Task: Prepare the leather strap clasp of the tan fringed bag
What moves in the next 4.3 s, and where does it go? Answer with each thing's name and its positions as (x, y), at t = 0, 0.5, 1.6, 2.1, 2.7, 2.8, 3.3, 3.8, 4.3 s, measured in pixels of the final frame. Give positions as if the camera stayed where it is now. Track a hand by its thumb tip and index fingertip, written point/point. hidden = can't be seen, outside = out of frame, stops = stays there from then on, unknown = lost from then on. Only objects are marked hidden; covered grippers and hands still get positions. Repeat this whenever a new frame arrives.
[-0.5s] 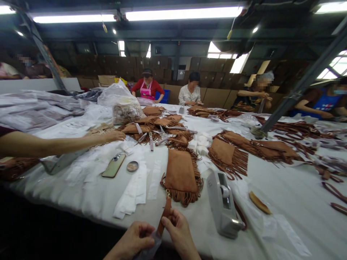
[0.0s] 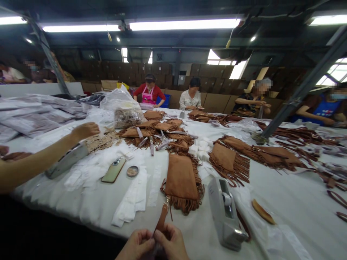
tan fringed bag with leather strap: (182, 180) (181, 186) (180, 188) (181, 188) (181, 189) (181, 191) (181, 190) (181, 187) (178, 188)
long clear plastic sleeve: (155, 251) (148, 249) (149, 246) (151, 239) (156, 235) (156, 235) (161, 228) (162, 221) (153, 227)
left hand: (155, 239)/(154, 243) (151, 245)/(148, 249) (154, 245)/outside (156, 246)/(150, 251) (168, 223)/(164, 233) (171, 217)/(166, 225) (168, 208)/(163, 219) (164, 217)/(164, 229) (154, 217)/(156, 234)
right hand: (156, 227)/(157, 229) (164, 203)/(162, 208) (167, 210)/(166, 217) (170, 211)/(169, 216) (168, 213)/(167, 218) (168, 215)/(166, 219) (172, 210)/(168, 222) (162, 215)/(162, 221) (158, 208)/(159, 217)

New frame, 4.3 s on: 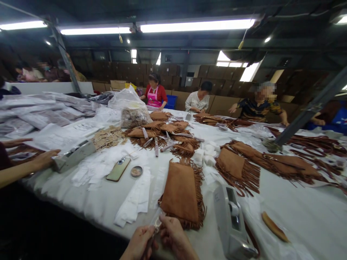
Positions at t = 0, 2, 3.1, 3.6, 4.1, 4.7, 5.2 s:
long clear plastic sleeve: (154, 231) (159, 232) hidden (163, 228) (161, 226) (161, 228) (158, 221)
left hand: (155, 221)/(157, 240) (163, 216)/(163, 228) unknown
right hand: (160, 212)/(160, 221) (167, 205)/(165, 216) outside (199, 251)/outside (163, 223)/(166, 232) (163, 222)/(166, 236) (175, 228)/(176, 219)

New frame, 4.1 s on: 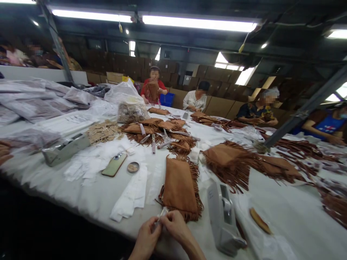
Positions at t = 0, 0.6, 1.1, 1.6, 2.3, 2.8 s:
left hand: (162, 221)/(164, 223) (160, 212)/(161, 224) (156, 211)/(156, 222) (156, 213)/(157, 221) (158, 212)/(157, 217) (159, 216)/(158, 218)
right hand: (161, 217)/(164, 227) (162, 217)/(164, 230) (173, 222)/(174, 214) (160, 209)/(164, 224) (162, 203)/(164, 216) (164, 216)/(162, 225)

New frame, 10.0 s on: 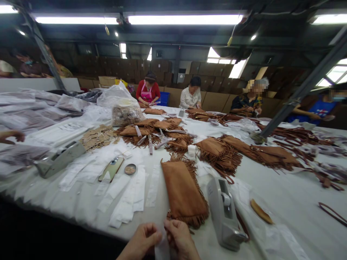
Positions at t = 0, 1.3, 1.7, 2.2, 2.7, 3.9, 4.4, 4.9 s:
tan fringed bag with leather strap: (184, 191) (182, 193) (183, 194) (181, 200) (181, 200) (181, 202) (180, 207) (180, 205)
short clear plastic sleeve: (162, 246) (157, 254) (156, 253) outside outside (166, 254) (166, 259) (169, 250)
left hand: (163, 232)/(159, 238) (155, 245)/(155, 253) (161, 235)/(160, 242) (161, 250)/(157, 255) (169, 241)/(164, 254) (172, 247)/(169, 256) (177, 241)/(174, 254) (174, 238)/(171, 251)
right hand: (165, 218)/(167, 230) (162, 226)/(165, 233) (161, 226)/(164, 236) (177, 224)/(177, 233) (176, 229)/(173, 238) (178, 232)/(182, 252) (178, 237)/(181, 251) (182, 233)/(184, 248)

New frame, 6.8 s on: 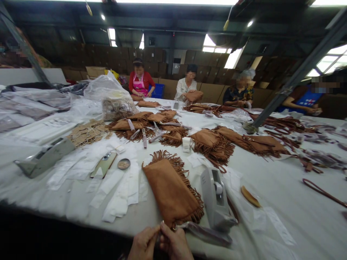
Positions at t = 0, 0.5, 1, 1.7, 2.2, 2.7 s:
left hand: (159, 232)/(163, 226) (165, 223)/(165, 236) (166, 225)/(161, 238) unknown
right hand: (161, 221)/(162, 228) (163, 221)/(165, 227) (181, 227)/(182, 238) (234, 218)/(231, 221) (233, 233)/(229, 239) (186, 238)/(186, 248)

